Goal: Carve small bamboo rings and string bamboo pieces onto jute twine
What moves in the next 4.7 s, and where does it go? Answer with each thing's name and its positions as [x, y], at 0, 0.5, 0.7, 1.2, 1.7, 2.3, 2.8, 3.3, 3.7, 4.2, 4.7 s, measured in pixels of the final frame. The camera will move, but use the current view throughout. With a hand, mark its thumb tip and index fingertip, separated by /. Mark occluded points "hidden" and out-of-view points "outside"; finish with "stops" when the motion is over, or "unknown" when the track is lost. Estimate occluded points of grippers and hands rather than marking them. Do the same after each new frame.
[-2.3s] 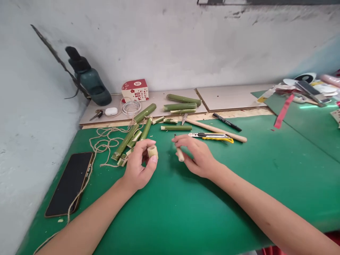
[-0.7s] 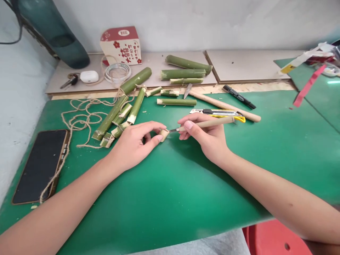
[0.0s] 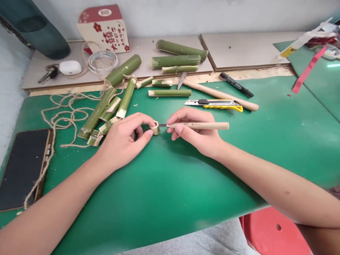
right hand: [172, 126]/[169, 126] [169, 130]/[170, 132] [170, 130]/[170, 133] [172, 130]/[171, 133] [171, 129]/[171, 132] [172, 132]/[172, 133] [171, 132]/[171, 134] [173, 131]/[171, 131] [172, 132]/[172, 131] [172, 133]/[171, 132] [172, 135]/[170, 135]

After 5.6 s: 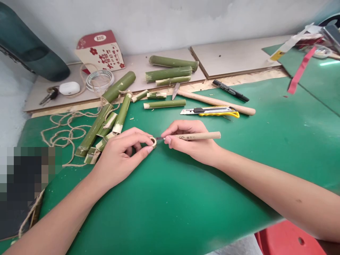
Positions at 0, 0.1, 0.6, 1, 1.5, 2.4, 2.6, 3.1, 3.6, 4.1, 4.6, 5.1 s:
small bamboo ring: [153, 142] [153, 142] [153, 143] [154, 143] [154, 146] [154, 149] [153, 149] [153, 149] [152, 145] [154, 146] [156, 147] [156, 148]
wooden-handled carving knife: [190, 137] [190, 136] [190, 139] [190, 137] [192, 138] [190, 140] [190, 138] [190, 138] [195, 132] [192, 131] [195, 135] [198, 143]
left hand: [149, 146]/[153, 147] [149, 147]/[154, 148] [150, 148]/[155, 147] [149, 148]/[155, 150] [152, 150]/[153, 144] [154, 154]/[153, 149] [154, 154]/[152, 149] [154, 154]/[151, 149] [150, 147]/[153, 133] [150, 149]/[155, 139] [152, 152]/[157, 147] [153, 153]/[156, 149]
right hand: [165, 142]/[164, 141] [164, 142]/[164, 140] [165, 143]/[165, 143] [164, 139]/[165, 140] [163, 141]/[168, 144] [163, 143]/[168, 148] [163, 143]/[167, 147] [164, 141]/[169, 147] [167, 131]/[167, 137] [164, 142]/[166, 142] [165, 150]/[169, 148] [167, 152]/[171, 153]

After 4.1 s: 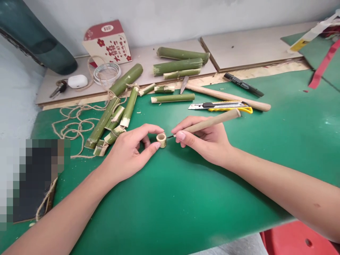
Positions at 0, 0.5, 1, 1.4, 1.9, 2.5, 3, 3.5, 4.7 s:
small bamboo ring: [161, 140] [164, 142] [164, 143] [164, 143] [163, 143] [164, 143] [163, 143] [164, 142] [167, 148]
wooden-handled carving knife: [205, 125] [207, 129] [209, 138] [210, 144] [205, 141] [206, 134] [203, 143] [212, 144] [223, 123]
left hand: [157, 143]/[163, 134] [160, 146]/[164, 142] [161, 147]/[163, 143] [162, 146]/[163, 143] [162, 147]/[163, 144] [161, 147]/[164, 143] [161, 147]/[164, 144] [158, 147]/[164, 146] [164, 152]/[168, 148]
right hand: [175, 136]/[175, 136] [175, 144]/[178, 142] [176, 146]/[180, 148] [176, 149]/[178, 151] [176, 152]/[178, 152] [179, 149]/[174, 136] [186, 138]/[181, 154] [191, 133]/[185, 147] unknown

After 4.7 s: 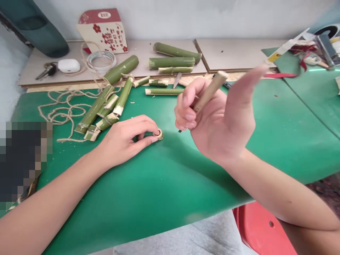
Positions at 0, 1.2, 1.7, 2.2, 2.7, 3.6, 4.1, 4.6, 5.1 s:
wooden-handled carving knife: [203, 100] [209, 115] [201, 118] [209, 115] [193, 123] [181, 121] [184, 120] [188, 114] [192, 113]
left hand: [156, 138]/[160, 135] [158, 139]/[157, 133] [159, 140]/[157, 134] [158, 140]/[156, 133] [158, 141]/[154, 134] [159, 141]/[153, 135] [161, 142]/[152, 136] [160, 143]/[150, 138] [160, 144]/[151, 138]
right hand: [235, 52]/[191, 106] [168, 96]/[189, 121] [206, 94]/[198, 126] [215, 92]/[214, 124] [198, 101]/[200, 129] [192, 94]/[194, 121] [188, 95]/[192, 122] [191, 90]/[194, 120] [184, 96]/[191, 123]

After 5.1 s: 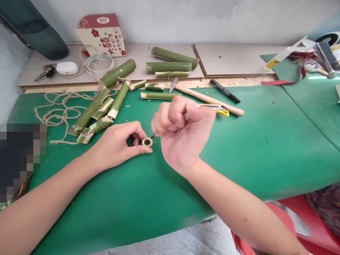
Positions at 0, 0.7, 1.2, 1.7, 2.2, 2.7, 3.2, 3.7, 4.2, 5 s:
wooden-handled carving knife: [177, 121] [180, 123] [175, 127] [176, 133] [168, 136] [167, 136] [165, 135] [168, 134] [173, 133] [164, 130]
left hand: [151, 148]/[143, 142] [149, 145]/[148, 139] [146, 141]/[151, 135] [148, 143]/[148, 136] stops
right hand: [170, 104]/[177, 130] [182, 100]/[187, 128] [186, 102]/[187, 132] [182, 111]/[187, 137] [176, 112]/[180, 139] [172, 114]/[178, 140] [177, 104]/[180, 137] [180, 102]/[188, 136] [188, 97]/[194, 133] [168, 107]/[177, 133]

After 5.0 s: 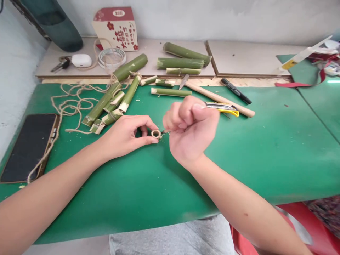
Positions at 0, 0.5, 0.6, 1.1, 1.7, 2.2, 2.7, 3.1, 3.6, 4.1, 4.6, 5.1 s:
wooden-handled carving knife: [181, 123] [189, 124] [184, 129] [195, 125] [188, 125] [178, 129] [183, 127] [190, 126] [181, 127] [190, 125] [177, 128] [189, 118]
right hand: [189, 100]/[192, 128] [192, 98]/[193, 127] [194, 97]/[192, 127] [198, 100]/[199, 128] [205, 91]/[195, 126] [187, 101]/[192, 131] [197, 103]/[196, 131] [200, 104]/[200, 132] [192, 107]/[195, 132] [198, 99]/[196, 128] [187, 102]/[187, 131] [209, 87]/[207, 118]

